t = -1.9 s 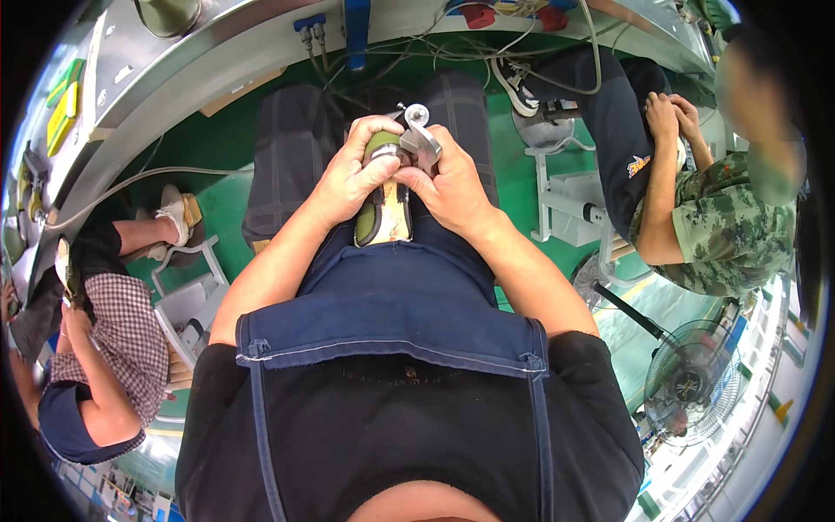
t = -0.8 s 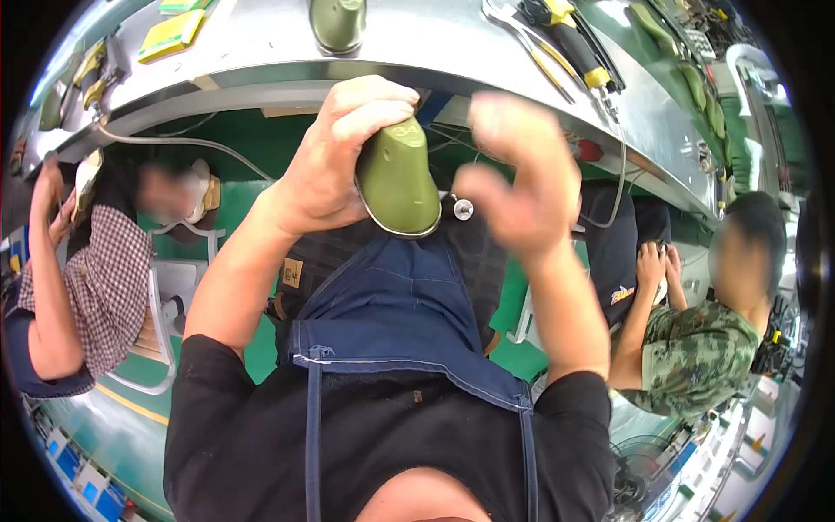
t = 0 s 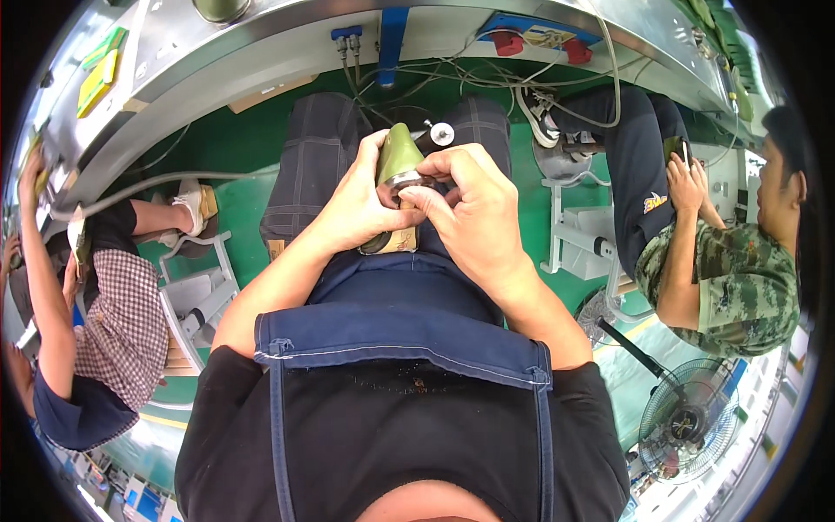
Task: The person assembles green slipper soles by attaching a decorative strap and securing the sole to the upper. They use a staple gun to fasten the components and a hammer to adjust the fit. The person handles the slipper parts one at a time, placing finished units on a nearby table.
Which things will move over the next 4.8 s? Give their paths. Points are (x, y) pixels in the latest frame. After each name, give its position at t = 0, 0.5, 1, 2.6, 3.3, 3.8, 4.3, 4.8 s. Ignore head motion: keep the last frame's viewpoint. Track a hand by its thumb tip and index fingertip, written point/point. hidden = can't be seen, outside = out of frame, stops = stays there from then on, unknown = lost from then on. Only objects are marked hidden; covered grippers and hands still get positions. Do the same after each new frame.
green slipper on last with glitter strap: (398, 183) (416, 202) (431, 181) (451, 183) (428, 177) (408, 208) (412, 217) (411, 221)
left hand: (425, 214)/(398, 133) (430, 242)/(423, 159) (443, 215)/(419, 140) (442, 218)/(440, 152) (439, 218)/(419, 137) (428, 211)/(405, 148) (426, 212)/(417, 157) (431, 238)/(414, 164)
right hand: (411, 189)/(426, 163) (431, 228)/(447, 211) (454, 214)/(454, 179) (471, 223)/(471, 203) (450, 221)/(464, 194) (432, 266)/(441, 248) (442, 273)/(445, 254) (437, 269)/(440, 255)

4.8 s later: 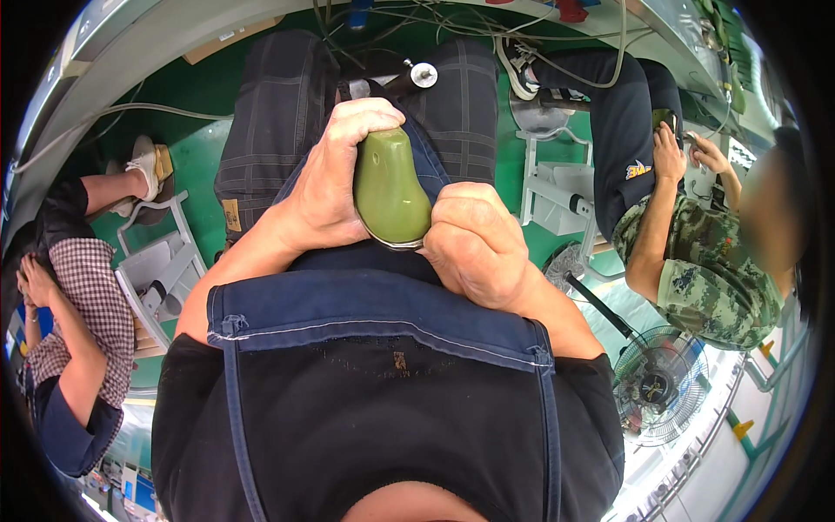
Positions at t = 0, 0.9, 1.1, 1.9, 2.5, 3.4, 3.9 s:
green slipper on last with glitter strap: (390, 187) (361, 177) (360, 177) (366, 190) (370, 197) (353, 222) (358, 220)
left hand: (410, 203)/(397, 122) (390, 156)/(358, 109) (389, 171)/(360, 106) (385, 195)/(378, 126) (395, 204)/(373, 130) (383, 240)/(354, 165) (386, 244)/(358, 161)
right hand: (418, 241)/(425, 230) (387, 215)/(403, 187) (375, 226)/(399, 225) (390, 238)/(400, 234) (378, 259)/(411, 227) (358, 288)/(377, 232) (367, 298)/(372, 183)

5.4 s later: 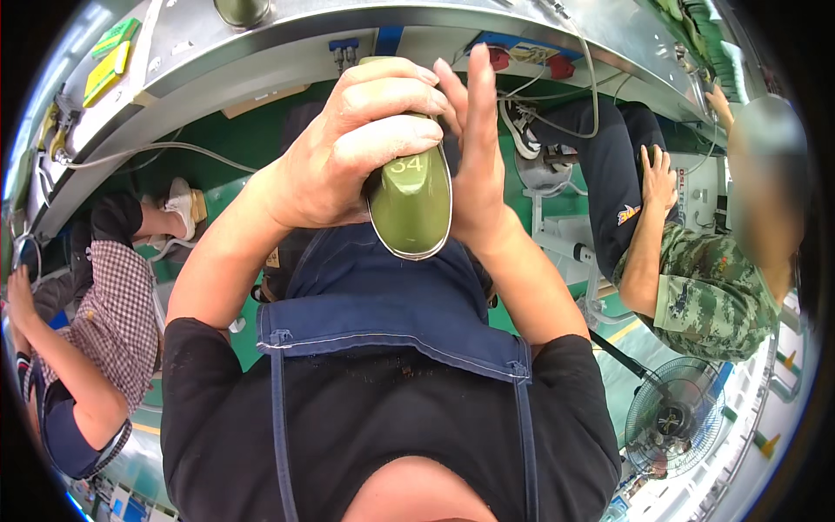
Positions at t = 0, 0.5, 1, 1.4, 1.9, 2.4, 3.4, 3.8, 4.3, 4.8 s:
green slipper on last with glitter strap: (410, 189) (397, 105) (411, 109) (415, 112) (379, 81) outside hidden hidden hidden hidden
green slipper on last with glitter strap: (243, 10) (243, 10) (243, 10) (243, 10) (243, 10) outside outside hidden hidden hidden
left hand: (430, 178)/(439, 133) (384, 194)/(356, 184) (383, 188)/(366, 183) (383, 181)/(366, 183) (423, 186)/(451, 122) outside outside outside unknown
right hand: (398, 143)/(453, 66) (367, 112)/(440, 14) (366, 123)/(451, 23) (381, 111)/(444, 25) (352, 113)/outside outside outside unknown

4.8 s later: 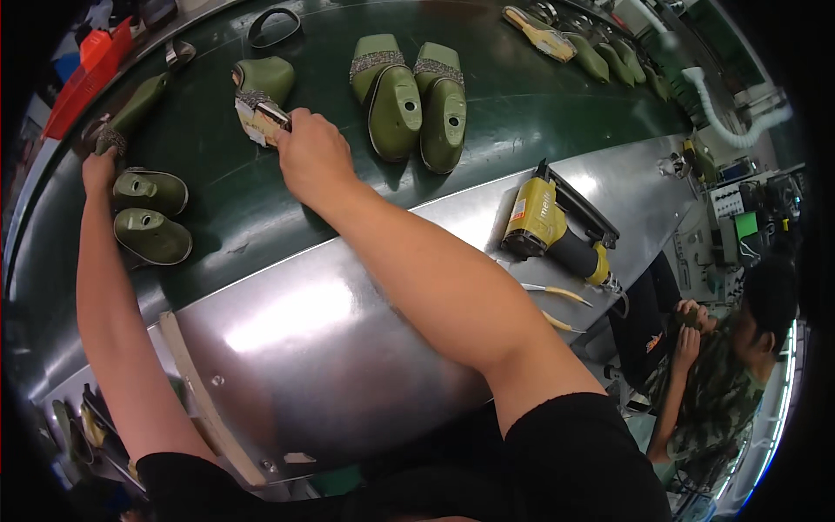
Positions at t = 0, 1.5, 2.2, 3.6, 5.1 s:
green slipper on last with glitter strap: (130, 114) (280, 333) (286, 339) stops
green slipper on last with glitter strap: (262, 99) (242, 108) (244, 121) (380, 292) (396, 290)
metallic looped heel strap: (179, 54) (179, 54) (179, 54) (179, 54) (249, 64)
dark metallic looped strap: (274, 27) (274, 27) (274, 27) (274, 27) (203, 72)
left hand: (117, 145)/(108, 148) (236, 219)/(242, 222) (158, 220)/(202, 161) (177, 127)/(161, 131) (239, 91)/(241, 84)
right hand: (279, 136)/(294, 133) (252, 149)/(267, 128) (337, 166)/(302, 164) (415, 379)/(421, 282) (432, 368)/(441, 275)

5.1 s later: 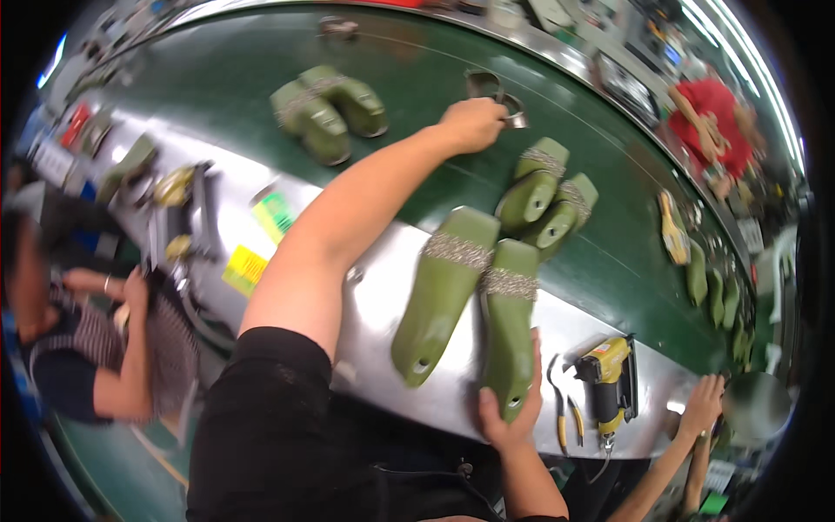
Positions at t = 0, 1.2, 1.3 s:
green slipper on last with glitter strap: (509, 326) (506, 369) (506, 369)
metallic looped heel strap: (511, 112) (355, 306) (356, 309)
dark metallic looped strap: (483, 87) (534, 427) (536, 437)
left hand: (499, 126)/(501, 122) (365, 311)/(372, 293) (363, 311)/(368, 290)
right hand: (481, 392)/(538, 339) (557, 407)/(553, 377) (559, 415)/(553, 383)

